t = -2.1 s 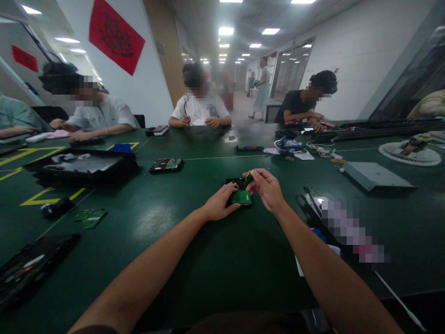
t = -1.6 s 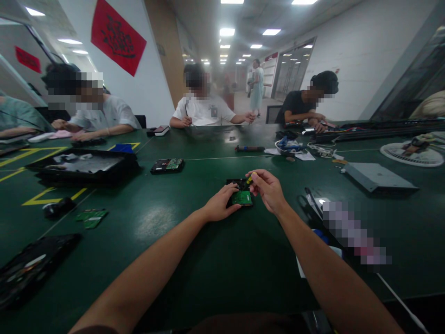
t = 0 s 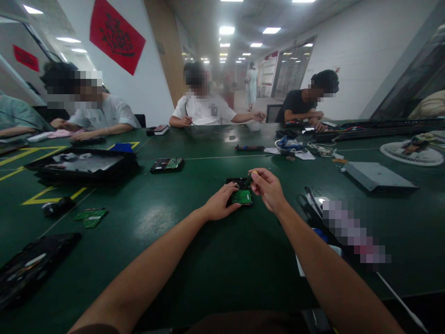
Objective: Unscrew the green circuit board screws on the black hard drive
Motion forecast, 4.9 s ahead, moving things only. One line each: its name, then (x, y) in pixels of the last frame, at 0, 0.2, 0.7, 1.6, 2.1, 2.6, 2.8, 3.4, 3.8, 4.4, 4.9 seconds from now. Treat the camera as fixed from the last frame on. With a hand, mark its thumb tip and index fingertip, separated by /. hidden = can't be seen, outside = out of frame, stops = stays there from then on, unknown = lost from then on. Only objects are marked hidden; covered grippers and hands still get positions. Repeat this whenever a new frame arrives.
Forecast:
yellow and black screwdriver: (249, 181) (249, 180) (249, 179) (249, 180) (250, 179) (249, 179) (249, 180) (249, 180) (257, 176) (268, 186) hidden
right hand: (253, 174)/(250, 172) (252, 173)/(250, 173) (255, 171)/(249, 169) (255, 172)/(249, 171) (256, 171)/(250, 169) (255, 172)/(249, 171) (253, 173)/(249, 170) (252, 174)/(249, 173) (251, 176)/(253, 169) (263, 177)/(263, 171) (263, 181)/(260, 179)

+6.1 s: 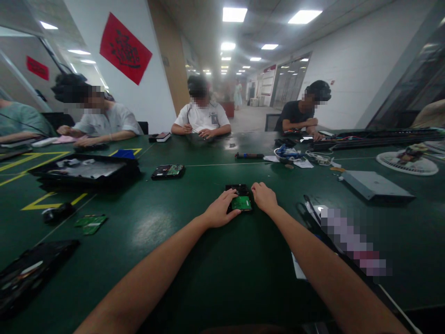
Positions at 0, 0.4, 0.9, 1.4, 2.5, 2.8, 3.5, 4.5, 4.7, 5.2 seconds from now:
right hand: (253, 188)/(253, 189) (253, 189)/(252, 190) (249, 195)/(249, 196) (247, 196)/(246, 197) (250, 192)/(250, 193) (250, 193)/(249, 195) (249, 196)/(248, 196) (259, 180)/(260, 175) (261, 184)/(262, 167) (259, 183)/(264, 166)

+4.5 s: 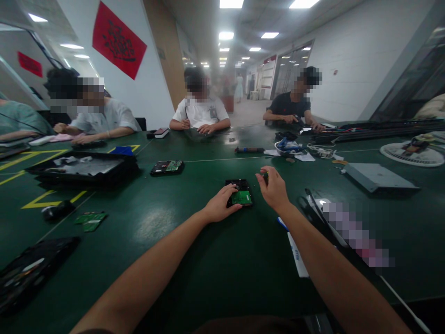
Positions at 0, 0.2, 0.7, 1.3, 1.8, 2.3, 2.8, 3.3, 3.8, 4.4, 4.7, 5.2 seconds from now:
yellow and black screwdriver: (266, 179) (264, 178) (260, 174) (258, 175) stops
right hand: (259, 174)/(260, 169) (261, 179)/(262, 161) (260, 178)/(264, 159) (254, 179)/(262, 161) stops

